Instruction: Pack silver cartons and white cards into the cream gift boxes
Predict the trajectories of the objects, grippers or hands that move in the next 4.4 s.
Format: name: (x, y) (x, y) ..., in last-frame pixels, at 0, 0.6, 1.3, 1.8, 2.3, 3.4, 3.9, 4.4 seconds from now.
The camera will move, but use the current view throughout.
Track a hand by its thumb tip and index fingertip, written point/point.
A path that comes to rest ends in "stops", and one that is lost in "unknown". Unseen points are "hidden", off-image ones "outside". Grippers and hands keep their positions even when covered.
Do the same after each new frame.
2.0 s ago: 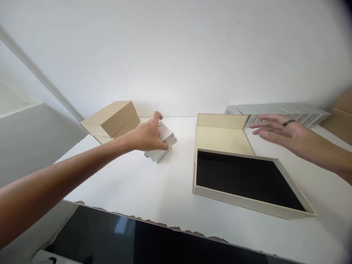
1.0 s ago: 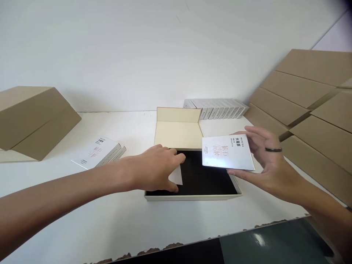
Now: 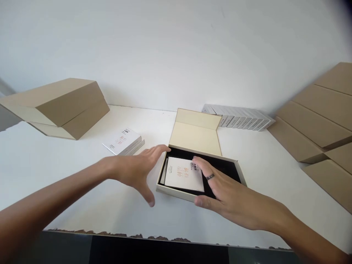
cream gift box with hinged lid: (199, 161) (196, 163) (190, 166) stops
silver carton: (184, 175) (183, 186) (192, 195) stops
silver carton: (122, 141) (122, 141) (124, 140) (173, 164) (238, 184) (218, 195) hidden hidden
silver carton: (134, 150) (134, 150) (135, 148) (175, 175) (261, 232) hidden (226, 188) (220, 193)
left hand: (157, 201)/(170, 151) (170, 214)/(171, 161) (127, 153)/(111, 137) (165, 190)/(147, 154) (228, 216)/(222, 176) (215, 232)/(217, 184) (185, 229)/(185, 196) (187, 223)/(188, 185)
right hand: (197, 199)/(194, 159) (190, 206)/(183, 157) (194, 207)/(190, 164) (221, 214)/(241, 157) (268, 220)/(266, 177) unknown

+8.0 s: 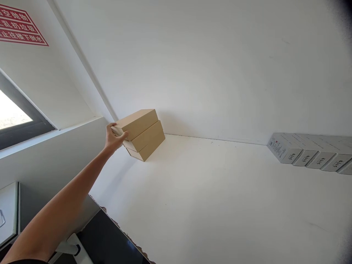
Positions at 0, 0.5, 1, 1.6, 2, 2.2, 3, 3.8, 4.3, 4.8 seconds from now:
cream gift box with hinged lid: (136, 123) (172, 122) stops
bunch of four silver cartons: (300, 150) (300, 150) (300, 150) (300, 150) (300, 150) (300, 150) (300, 150) (300, 151) (297, 148) (235, 145)
left hand: (128, 134)/(117, 124) (131, 131)/(115, 123) (233, 224)/(237, 213) (255, 218)/(249, 210) (256, 220)/(250, 209) (257, 221)/(252, 210) (254, 217)/(251, 209) (253, 217)/(250, 210) (254, 217)/(249, 210) (258, 220)/(249, 209)

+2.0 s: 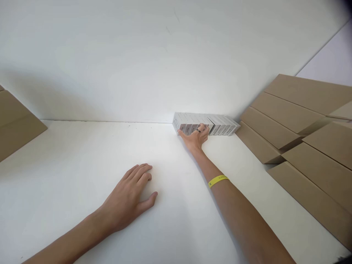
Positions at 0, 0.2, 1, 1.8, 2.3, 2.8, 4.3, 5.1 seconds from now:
bunch of four silver cartons: (185, 123) (185, 123) (185, 123) (185, 124) (184, 121) (144, 125) (95, 138) (95, 138)
right hand: (179, 131)/(199, 124) (179, 132)/(198, 124) (179, 133)/(198, 124) (180, 132)/(199, 123) (172, 129)/(192, 121) (139, 140)/(153, 118) (202, 126)/(211, 122) (204, 127)/(215, 123)

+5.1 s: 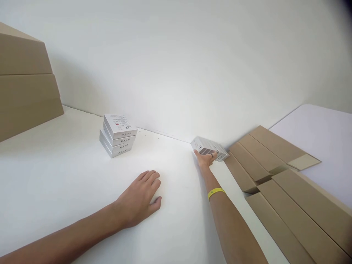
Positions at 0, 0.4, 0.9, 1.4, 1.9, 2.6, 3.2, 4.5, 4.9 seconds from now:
bunch of four silver cartons: (203, 146) (203, 147) (201, 146) (200, 146) (192, 150) (170, 113) (127, 104) (127, 105) (129, 108)
right hand: (203, 149)/(211, 148) (206, 150)/(213, 149) (202, 149)/(210, 148) (201, 146)/(208, 145) (196, 151)/(204, 148) (175, 106)/(172, 111) (133, 92)/(137, 98) (135, 88)/(132, 105) (150, 94)/(146, 118)

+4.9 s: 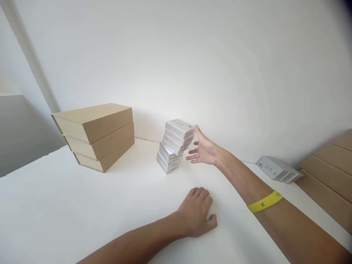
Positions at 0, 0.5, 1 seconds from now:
left hand: (216, 218)/(210, 209) (210, 215)/(211, 210) (208, 218)/(204, 208)

